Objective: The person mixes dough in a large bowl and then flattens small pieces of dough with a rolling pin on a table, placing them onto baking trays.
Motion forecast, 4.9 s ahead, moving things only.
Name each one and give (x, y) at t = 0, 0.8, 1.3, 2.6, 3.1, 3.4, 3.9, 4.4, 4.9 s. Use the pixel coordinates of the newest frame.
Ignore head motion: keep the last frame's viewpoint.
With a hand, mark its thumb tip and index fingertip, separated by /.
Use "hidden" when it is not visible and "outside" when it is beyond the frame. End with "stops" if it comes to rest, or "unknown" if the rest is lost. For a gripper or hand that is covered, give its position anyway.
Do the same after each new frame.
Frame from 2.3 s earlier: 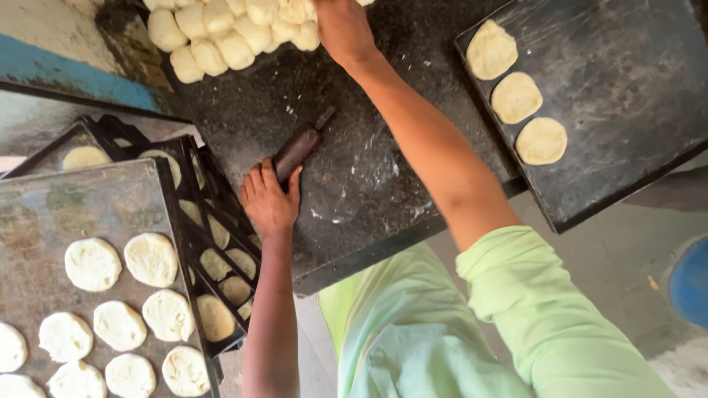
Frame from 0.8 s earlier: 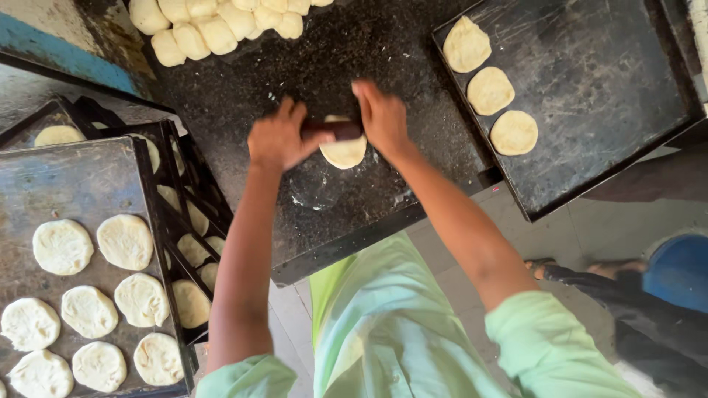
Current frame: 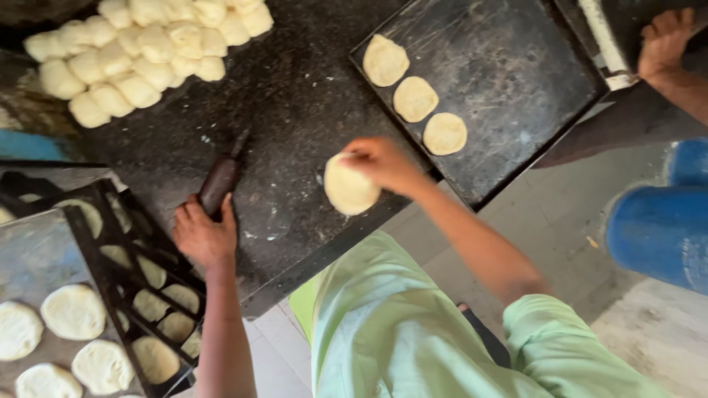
dark wooden rolling pin: (219, 184) (218, 184) (217, 185) (291, 183) (215, 193) (214, 192) (215, 192) stops
pale dough piece: (351, 184) (424, 29) stops
pale dough piece: hidden (250, 1) (300, 149) (296, 181) (313, 188) (444, 69) (453, 68) stops
pale dough piece: hidden hidden hidden hidden hidden hidden hidden (245, 11) (303, 173)
left hand: (228, 195)/(194, 198) (225, 195)/(190, 195) (225, 195)/(190, 195) (290, 189)/(251, 172) (230, 200)/(195, 210) (226, 203)/(197, 213) (229, 199)/(193, 208) stops
right hand: (345, 160)/(345, 159) (261, 11)/outside (311, 162)/(294, 145) (297, 138)/(289, 132) (312, 182)/(311, 177) (450, 79)/(448, 81) (372, 93)/(370, 78) (218, 7)/outside (305, 176)/(291, 151)

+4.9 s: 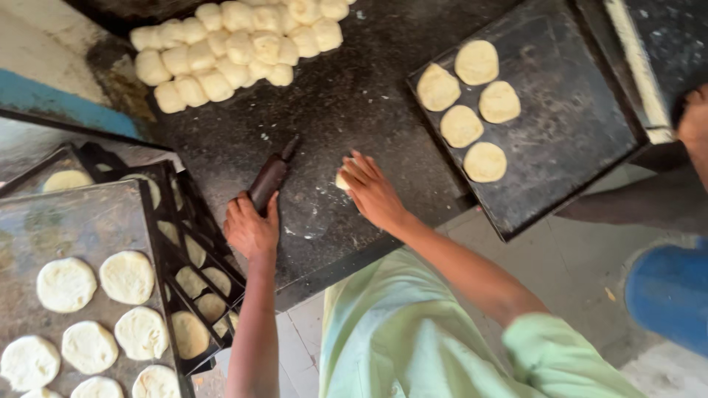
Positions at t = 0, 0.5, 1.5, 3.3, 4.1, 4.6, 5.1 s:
dark wooden rolling pin: (268, 182) (268, 186) (330, 207) (272, 163) (273, 161) (274, 167) (324, 184)
pale dough piece: (347, 179) (337, 180) (527, 135) stops
pale dough piece: hidden hidden hidden (305, 103) (338, 171) (330, 183) (340, 190)
left hand: (274, 193)/(243, 192) (278, 196)/(247, 198) (320, 213)/(302, 190) (276, 178)/(245, 172) (275, 177)/(244, 171) (279, 182)/(248, 176) (325, 197)/(296, 174)
right hand: (348, 182)/(341, 157) (329, 219)/(335, 179) (364, 180)/(365, 166) (321, 108)/(315, 104) (352, 187)/(335, 166) (338, 203)/(331, 169) (352, 150)/(352, 147)

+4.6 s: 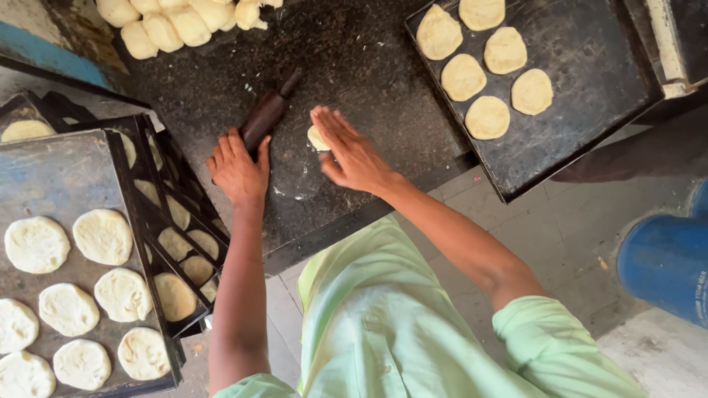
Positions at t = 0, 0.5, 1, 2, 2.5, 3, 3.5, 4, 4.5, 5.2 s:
dark wooden rolling pin: (261, 119) (316, 138) (307, 155) (258, 119) (257, 123) (249, 118) (250, 120) (252, 122) (286, 95) (284, 92)
pale dough piece: (322, 136) (333, 143) (333, 143) (522, 138) (515, 147) stops
left hand: (267, 136)/(234, 129) (317, 152)/(286, 127) (303, 167)/(274, 151) (264, 138)/(230, 139) (266, 137)/(233, 143) (261, 134)/(230, 148) (261, 136)/(230, 142) (263, 134)/(232, 133) (277, 114)/(253, 91) (277, 116)/(253, 92)
right hand: (331, 159)/(323, 120) (346, 100)/(345, 97) (352, 127)/(355, 110) (526, 159)/(519, 157) (548, 42)/(449, 53) (363, 174)/(361, 102) (363, 173)/(354, 100) (361, 167)/(350, 93) (329, 14)/outside (376, 79)/(362, 64)

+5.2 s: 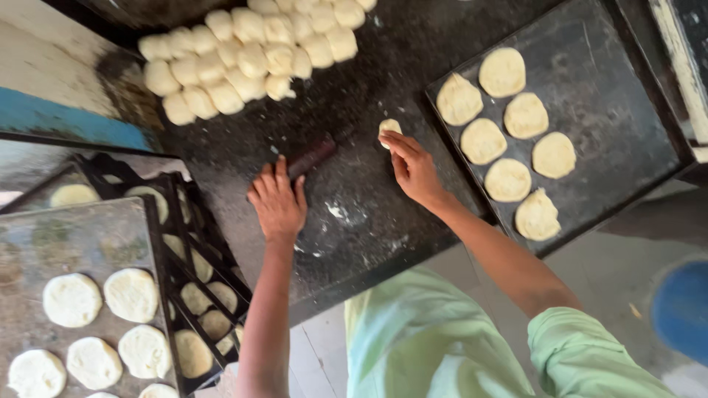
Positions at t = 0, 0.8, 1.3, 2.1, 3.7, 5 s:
dark wooden rolling pin: (309, 159) (299, 150) (302, 179) (324, 220) (277, 184) (323, 205)
pale dough piece: (389, 133) (360, 155) (346, 205) (579, 193) stops
pale dough piece: hidden hidden hidden hidden (307, 66) (335, 199)
left hand: (301, 180)/(280, 160) (294, 176)/(271, 158) (302, 197)/(274, 177) (321, 240)/(297, 223) (279, 202)/(249, 199) (324, 220)/(292, 197)
right hand: (397, 152)/(385, 140) (373, 178)/(355, 155) (319, 256)/(326, 207) (366, 201)/(372, 179) (314, 71)/(303, 51) (350, 167)/(346, 159)

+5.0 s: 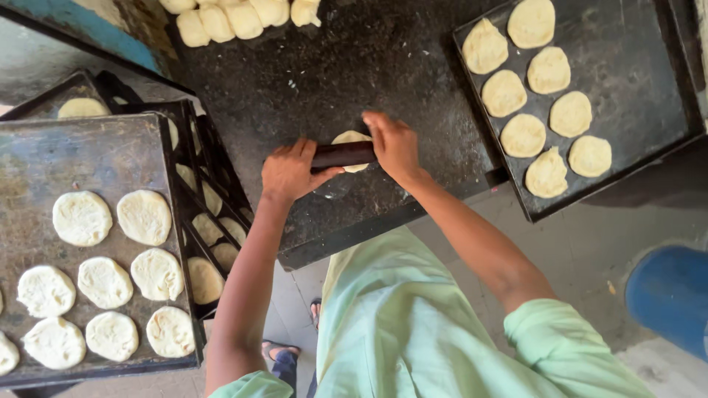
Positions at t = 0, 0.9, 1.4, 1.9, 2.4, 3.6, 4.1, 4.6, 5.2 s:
dark wooden rolling pin: (341, 155) (299, 137) (293, 136) (297, 135) (294, 131) (340, 186) (298, 153) stops
pale dough piece: (353, 150) (412, 157) (579, 7) (570, 14) stops
pale dough piece: hidden hidden hidden outside (348, 137) (346, 161) (429, 166) (590, 56) (582, 64)
pale dough piece: hidden outside outside outside outside outside outside outside (373, 58)
left hand: (341, 170)/(310, 144) (305, 148)/(274, 143) (302, 145)/(271, 144) (302, 150)/(272, 143) (298, 148)/(268, 141) (340, 193)/(317, 167) (304, 168)/(272, 161) (304, 161)/(273, 156) (301, 162)/(271, 156)
right hand: (372, 118)/(369, 109) (427, 146)/(424, 143) outside outside (362, 144)/(344, 125) (377, 156)/(375, 138) (438, 154)/(436, 153) (573, 81)/(563, 64) (390, 78)/(380, 50)

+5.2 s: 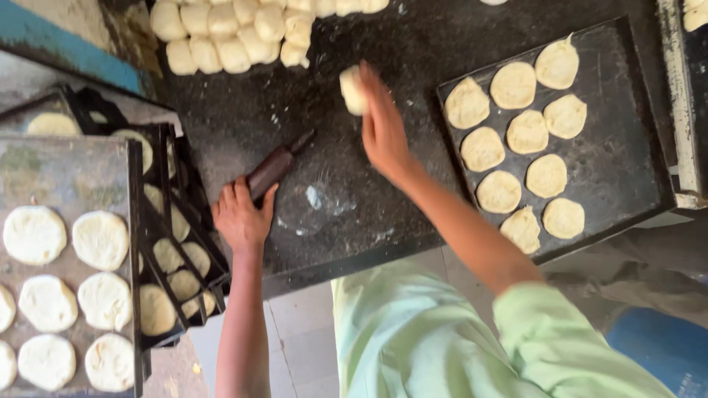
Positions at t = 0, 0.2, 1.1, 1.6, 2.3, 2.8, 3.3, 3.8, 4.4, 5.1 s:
dark wooden rolling pin: (268, 172) (269, 168) (312, 195) (294, 198) (271, 163) (268, 162) (270, 163) (260, 158) (260, 193) (310, 211)
pale dough piece: (355, 90) (347, 173) (324, 189) (324, 189) (601, 148) (588, 154) stops
pale dough piece: hidden hidden hidden hidden hidden hidden hidden (317, 163) (313, 199) (311, 185)
left hand: (274, 185)/(242, 177) (274, 183)/(241, 174) (309, 210)/(281, 188) (301, 214)/(276, 193) (279, 181)/(248, 175) (274, 176)/(242, 170) (274, 179)/(241, 172) (267, 175)/(234, 171) (266, 207)/(235, 205) (305, 220)/(278, 195)
right hand: (371, 111)/(361, 84) (347, 191)/(362, 154) (337, 165)/(337, 155) (350, 179)/(360, 159) (600, 158)/(596, 159) (348, 119)/(347, 105) (311, 37)/(324, 41) (324, 171)/(314, 148) (295, 241)/(290, 199) (329, 178)/(328, 164)

